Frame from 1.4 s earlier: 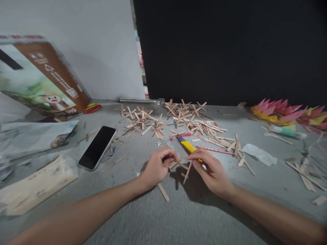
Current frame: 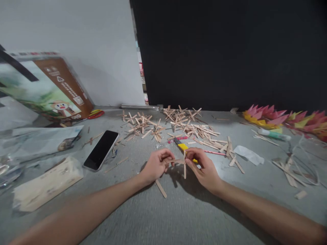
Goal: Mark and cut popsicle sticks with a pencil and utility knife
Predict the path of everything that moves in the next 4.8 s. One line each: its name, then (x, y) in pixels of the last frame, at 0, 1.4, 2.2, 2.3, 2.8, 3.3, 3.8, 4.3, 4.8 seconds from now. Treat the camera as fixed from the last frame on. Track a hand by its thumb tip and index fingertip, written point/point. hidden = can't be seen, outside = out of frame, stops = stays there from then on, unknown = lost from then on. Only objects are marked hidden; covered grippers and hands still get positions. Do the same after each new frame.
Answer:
interlocked wooden popsicle stick cross: (182, 162) (176, 155) (177, 154) (177, 155) (177, 158) (178, 159) (178, 161) stops
left hand: (177, 158)/(174, 161) (175, 156)/(174, 151) (173, 156)/(177, 151) (172, 155)/(176, 149) (176, 158)/(177, 148) (178, 160)/(177, 149) (178, 162)/(179, 148) stops
right hand: (188, 159)/(185, 154) (184, 164)/(184, 155) (186, 158)/(183, 158) (186, 159)/(183, 159) (184, 161)/(181, 159) (185, 162)/(180, 154) (186, 164)/(179, 151) (186, 165)/(178, 154) (185, 166)/(178, 154)

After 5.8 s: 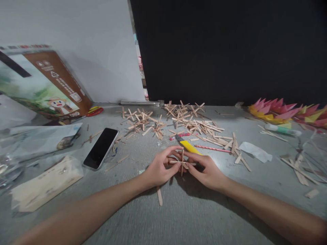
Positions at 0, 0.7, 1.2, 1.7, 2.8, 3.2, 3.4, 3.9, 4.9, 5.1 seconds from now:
left hand: (183, 164)/(183, 149) (187, 168)/(186, 151) (186, 165)/(184, 157) (185, 165)/(181, 159) (181, 158)/(180, 147) (182, 159)/(182, 147) (181, 159)/(182, 144) (181, 160)/(183, 146) (182, 161)/(183, 149) (181, 160)/(181, 147)
right hand: (186, 163)/(178, 154) (189, 158)/(185, 146) (188, 160)/(184, 157) (187, 164)/(182, 163) (187, 159)/(182, 151) (187, 160)/(182, 147) (187, 159)/(181, 147) stops

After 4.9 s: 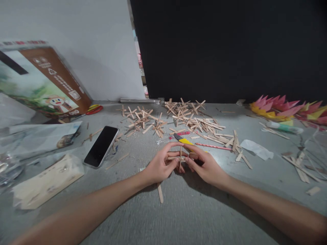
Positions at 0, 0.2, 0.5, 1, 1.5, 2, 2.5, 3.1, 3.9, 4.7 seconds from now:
left hand: (183, 159)/(183, 147) (182, 158)/(181, 144) (183, 157)/(181, 144) (182, 157)/(181, 145) (183, 157)/(182, 145) (183, 156)/(181, 147) (187, 163)/(181, 147) (187, 162)/(179, 148) (183, 156)/(179, 147) (183, 156)/(175, 148)
right hand: (186, 158)/(180, 145) (186, 158)/(179, 144) (185, 159)/(180, 145) (186, 158)/(179, 149) (185, 159)/(177, 150) (184, 158)/(177, 151) (184, 157)/(177, 148) (183, 158)/(175, 150) stops

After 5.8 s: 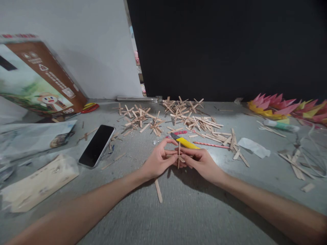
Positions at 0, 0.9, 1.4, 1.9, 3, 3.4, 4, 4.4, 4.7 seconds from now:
left hand: (182, 155)/(177, 146) (181, 154)/(174, 141) (181, 153)/(174, 146) (181, 152)/(176, 151) (183, 157)/(186, 159) (184, 156)/(186, 152) (182, 158)/(184, 153) (182, 158)/(185, 156) (183, 158)/(186, 158)
right hand: (181, 155)/(174, 158) (180, 154)/(173, 152) (182, 152)/(180, 152) (182, 153)/(179, 153) (182, 157)/(182, 166) (183, 156)/(180, 161) (183, 158)/(176, 163) (182, 159)/(179, 167) (182, 158)/(180, 167)

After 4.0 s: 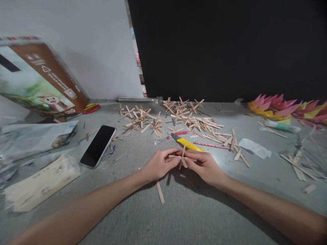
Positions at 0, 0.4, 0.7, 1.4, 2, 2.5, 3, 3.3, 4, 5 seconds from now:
interlocked wooden popsicle stick cross: (182, 158) (183, 158) (183, 159) (183, 158) (183, 157) (182, 151) (180, 152) stops
left hand: (183, 159)/(185, 153) (183, 159)/(185, 156) (183, 159)/(187, 159) (183, 159)/(185, 158) (183, 158)/(185, 157) (183, 157)/(184, 159) (181, 155)/(180, 160) (180, 159)/(178, 163) (185, 166)/(184, 149) (189, 173)/(185, 152)
right hand: (183, 159)/(177, 163) (183, 159)/(180, 167) (183, 158)/(181, 168) (183, 159)/(183, 170) (184, 157)/(184, 169) (188, 149)/(187, 151) (188, 152)/(188, 154) (185, 158)/(189, 167) (185, 152)/(191, 166) (184, 154)/(190, 168)

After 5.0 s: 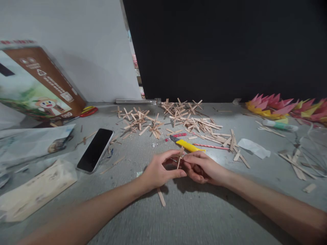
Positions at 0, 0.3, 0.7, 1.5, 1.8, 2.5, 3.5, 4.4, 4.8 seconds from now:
interlocked wooden popsicle stick cross: (180, 157) (180, 156) (182, 156) (180, 159) (180, 159) (182, 163) (184, 176) (179, 162) (181, 162)
left hand: (188, 176)/(184, 154) (188, 175)/(184, 153) (181, 159)/(181, 154) (181, 161)/(179, 159) (181, 161)/(180, 159) (183, 162)/(178, 170) (187, 177)/(177, 182) (182, 160)/(181, 166) (182, 162)/(185, 163)
right hand: (183, 157)/(190, 170) (183, 155)/(185, 169) (184, 156)/(185, 164) (184, 158)/(182, 160) (184, 159)/(184, 162) (181, 168)/(186, 171) (182, 183)/(189, 189) (187, 162)/(183, 158) (186, 160)/(189, 168)

